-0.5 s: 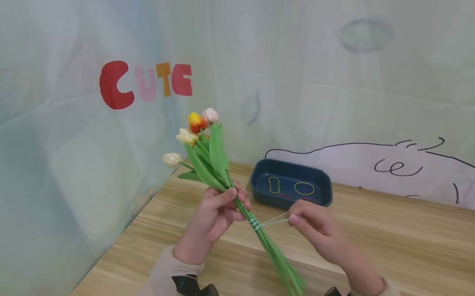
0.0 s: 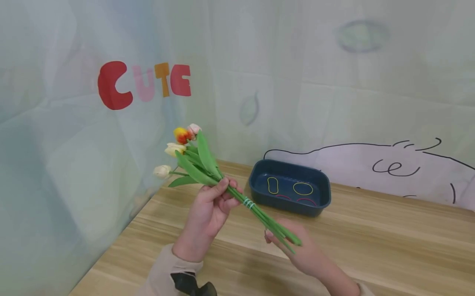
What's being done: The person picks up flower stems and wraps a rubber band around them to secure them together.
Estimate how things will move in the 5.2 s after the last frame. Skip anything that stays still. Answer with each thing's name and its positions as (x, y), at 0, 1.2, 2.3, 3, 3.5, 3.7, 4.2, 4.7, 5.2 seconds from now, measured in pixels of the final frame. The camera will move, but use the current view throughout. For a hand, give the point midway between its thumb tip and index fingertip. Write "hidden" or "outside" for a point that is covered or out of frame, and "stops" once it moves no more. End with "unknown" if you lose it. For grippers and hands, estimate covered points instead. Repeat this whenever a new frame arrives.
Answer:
bunch of artificial tulips: (210, 173) (212, 169) (215, 176) (204, 172) (202, 172) (202, 172) (205, 169) (207, 169) (198, 169)
light teal rubber band: (250, 205) (260, 215) (256, 208) (256, 202) (258, 202) (260, 204) (262, 209) (266, 222) (260, 230)
left hand: (220, 178) (236, 187) (226, 180) (221, 177) (224, 178) (226, 179) (231, 182) (227, 188) (215, 192)
right hand: (258, 235) (269, 237) (271, 232) (268, 239) (283, 237) (287, 236) (293, 232) (295, 242) (293, 249)

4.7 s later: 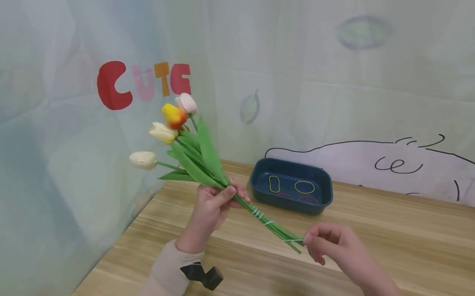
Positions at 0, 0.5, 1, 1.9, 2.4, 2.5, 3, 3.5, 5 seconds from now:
bunch of artificial tulips: (208, 169) (198, 168) (188, 168) (208, 173) (224, 176) (224, 177) (228, 176) (226, 173) (232, 205)
light teal rubber band: (267, 221) (261, 229) (257, 229) (265, 231) (273, 230) (274, 230) (269, 230) (250, 220) (231, 245)
left hand: (228, 187) (216, 192) (205, 193) (222, 191) (241, 193) (241, 193) (241, 191) (235, 191) (229, 219)
right hand: (296, 241) (294, 248) (291, 244) (281, 239) (283, 239) (283, 238) (276, 238) (286, 218) (299, 201)

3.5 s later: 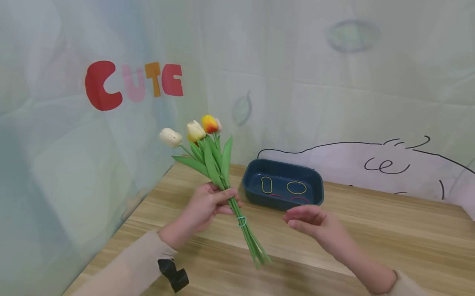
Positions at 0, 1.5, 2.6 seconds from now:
bunch of artificial tulips: (217, 174) (224, 207) (217, 210)
light teal rubber band: (242, 221) (223, 247) (215, 250)
left hand: (227, 192) (221, 220) (212, 225)
right hand: (278, 218) (291, 202) (292, 203)

